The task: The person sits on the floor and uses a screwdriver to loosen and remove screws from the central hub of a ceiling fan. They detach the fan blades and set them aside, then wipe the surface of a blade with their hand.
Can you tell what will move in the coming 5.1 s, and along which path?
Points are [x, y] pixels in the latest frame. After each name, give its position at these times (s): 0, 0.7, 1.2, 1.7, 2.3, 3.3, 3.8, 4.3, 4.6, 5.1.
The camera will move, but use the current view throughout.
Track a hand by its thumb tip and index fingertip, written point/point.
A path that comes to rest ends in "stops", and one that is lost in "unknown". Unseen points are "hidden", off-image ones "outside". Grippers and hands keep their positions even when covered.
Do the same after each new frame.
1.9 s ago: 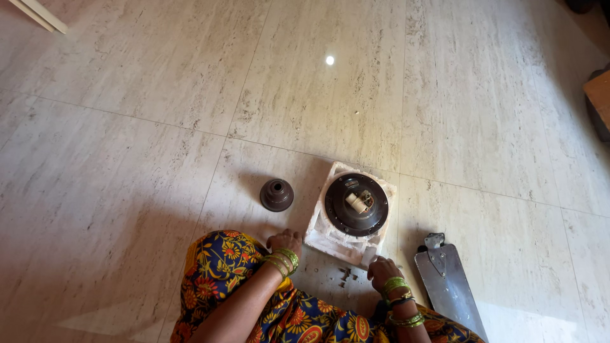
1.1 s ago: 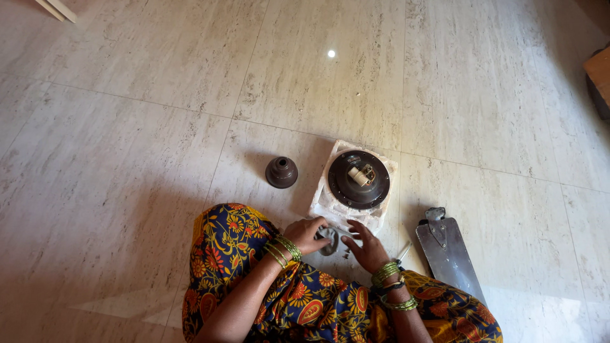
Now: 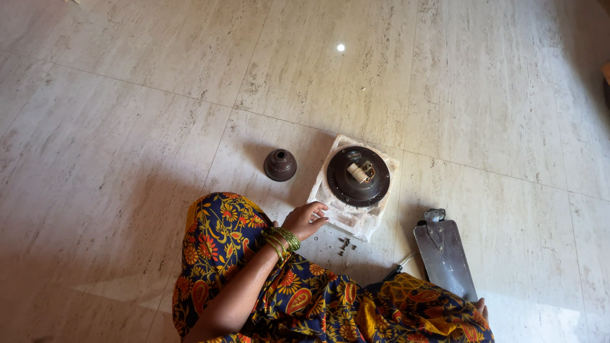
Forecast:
dark brown fan blade: [446, 267] [454, 268] [520, 253] [395, 269] [386, 268] [377, 226] [372, 214] [375, 211] [375, 208] [371, 210]
small grey cloth: hidden hidden [546, 314] [408, 278] hidden hidden [328, 211] [398, 211] [412, 202] [415, 208]
left hand: [328, 221]/[326, 210] [329, 225]/[327, 214] [320, 206]/[330, 196] [275, 199]/[302, 193] [269, 188]/[299, 188] [265, 191]/[295, 191] [266, 191]/[290, 189] [262, 191]/[288, 189] stops
right hand: [496, 316]/[522, 316] [479, 301]/[528, 309] [499, 311]/[567, 285] [385, 307]/[399, 240] [345, 257]/[352, 227] [293, 219]/[295, 192] [336, 203]/[345, 182] [404, 204]/[423, 188] [394, 213]/[396, 205] [378, 212]/[380, 208]

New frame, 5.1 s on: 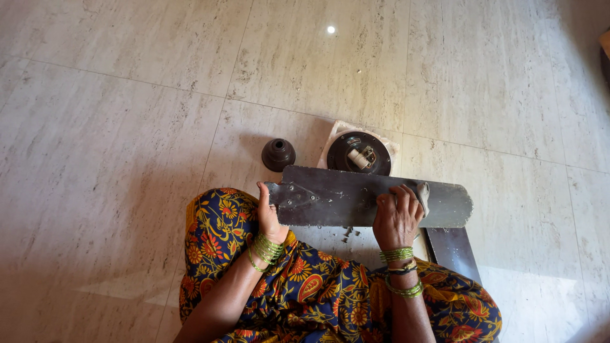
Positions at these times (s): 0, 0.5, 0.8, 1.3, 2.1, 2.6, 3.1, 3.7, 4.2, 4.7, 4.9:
dark brown fan blade: [372, 199] [366, 191] [366, 191] [366, 194] [366, 204] [376, 210] [376, 204] [378, 202] [366, 185] [352, 183] [346, 180]
small grey cloth: [417, 195] [400, 189] [400, 189] [384, 195] [315, 205] [299, 201] [318, 198] [331, 185] [410, 171] [460, 180] [444, 176]
left hand: [258, 184]/[284, 182] [254, 185]/[283, 180] [255, 186]/[284, 180] [257, 186]/[286, 182] [265, 189]/[293, 184] [275, 189]/[301, 189] [270, 189]/[299, 187] [269, 186]/[299, 184] [239, 170]/[272, 168] [216, 163]/[250, 160] [216, 164]/[250, 161]
right hand: [380, 201]/[381, 197] [342, 211]/[366, 189] [331, 219]/[350, 191] [389, 203]/[397, 196] [303, 224]/[321, 194] [306, 215]/[304, 192] [326, 204]/[327, 184] [321, 200]/[327, 179] [398, 181]/[409, 165] [449, 187]/[465, 173] [427, 186]/[443, 172]

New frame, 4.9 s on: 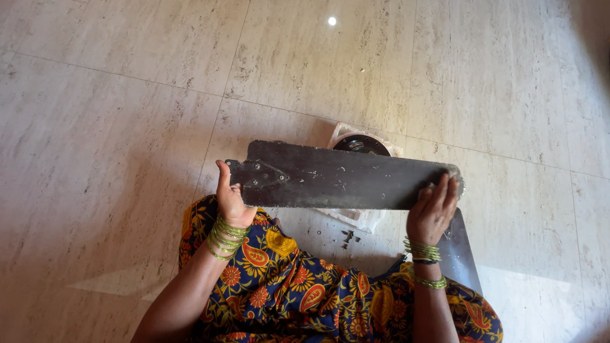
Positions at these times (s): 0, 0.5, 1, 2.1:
dark brown fan blade: [348, 180] [352, 186] [367, 206] [368, 202]
small grey cloth: [448, 178] [348, 180] [316, 193] [316, 197]
left hand: [217, 161]/[251, 159] [235, 160]/[267, 161] [257, 171]/[287, 173] [259, 171]/[288, 172]
right hand: [430, 187]/[446, 173] [343, 202]/[344, 182] [311, 215]/[311, 198] [325, 214]/[314, 198]

